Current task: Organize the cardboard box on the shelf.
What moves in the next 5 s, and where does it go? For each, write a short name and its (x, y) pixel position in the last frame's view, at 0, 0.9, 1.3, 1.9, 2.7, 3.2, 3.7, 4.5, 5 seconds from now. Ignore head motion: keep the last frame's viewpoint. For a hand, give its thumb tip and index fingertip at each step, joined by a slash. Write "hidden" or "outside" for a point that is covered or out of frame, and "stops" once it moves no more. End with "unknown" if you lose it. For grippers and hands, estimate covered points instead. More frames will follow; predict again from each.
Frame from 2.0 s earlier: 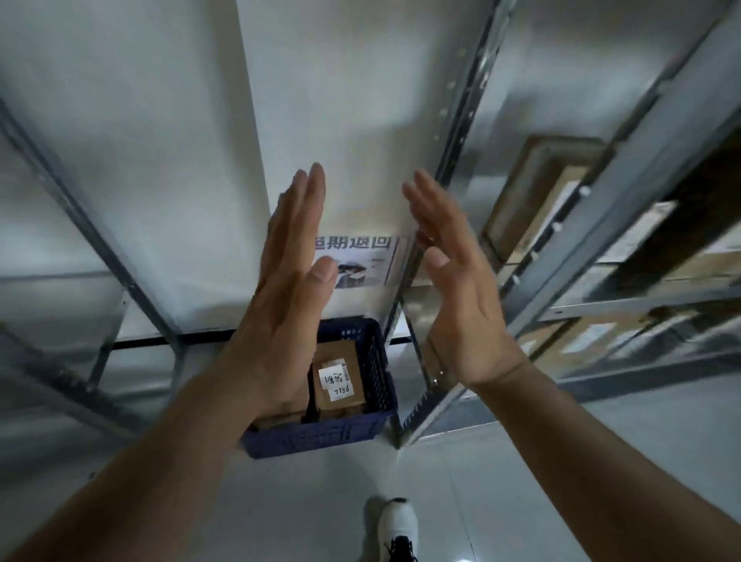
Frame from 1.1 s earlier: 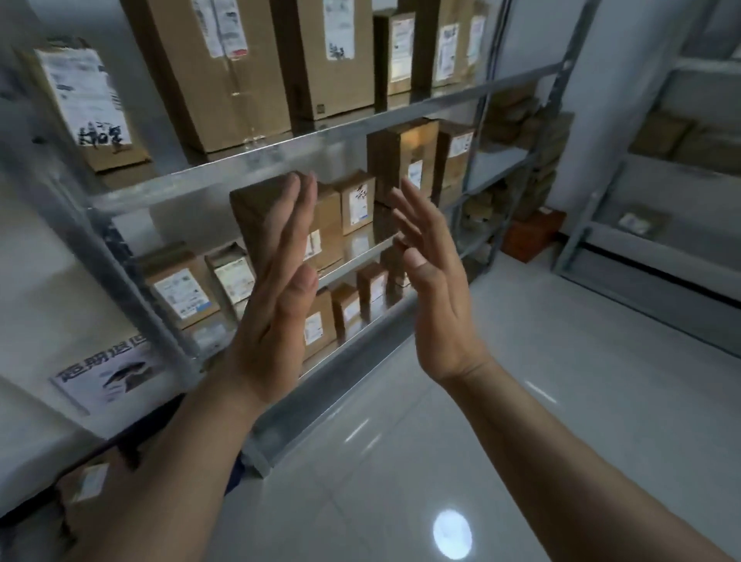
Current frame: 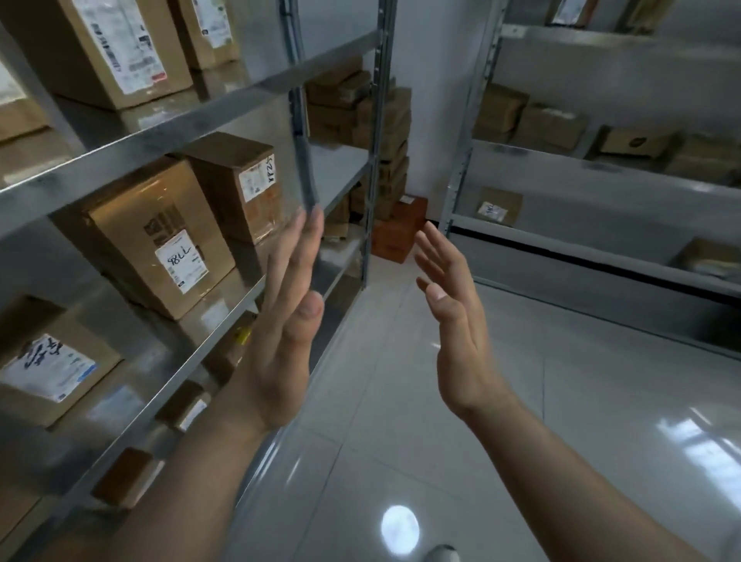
small taped cardboard box with handwritten white label: (336, 220) (336, 220) (336, 220) (336, 220) (340, 227) (345, 233) stops
left hand: (325, 283)/(323, 207) (393, 150)/(377, 143) (390, 142)/(378, 144) (379, 188)/(366, 186) (347, 224)/(347, 222) (352, 231)/(358, 228) (353, 231)/(352, 231) (349, 235)/(347, 231) (344, 239)/(350, 239)
right hand: (430, 284)/(423, 228) (422, 154)/(413, 145) (409, 144)/(398, 142) (380, 193)/(369, 191) (350, 222)/(348, 222) (357, 233)/(351, 227) (365, 228)/(357, 229) stops

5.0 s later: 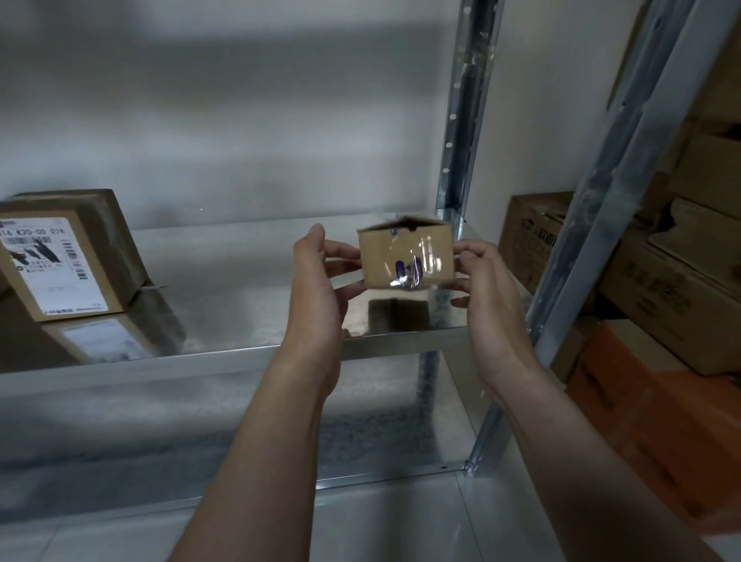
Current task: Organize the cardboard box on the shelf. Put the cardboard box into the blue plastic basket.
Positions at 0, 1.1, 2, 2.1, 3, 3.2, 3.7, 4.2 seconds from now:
small taped cardboard box with handwritten white label: (405, 254) (383, 247) hidden hidden hidden hidden hidden hidden
left hand: (316, 229)/(361, 261) (291, 225)/(350, 233) unknown
right hand: (468, 248)/(441, 245) (436, 265)/(423, 228) unknown

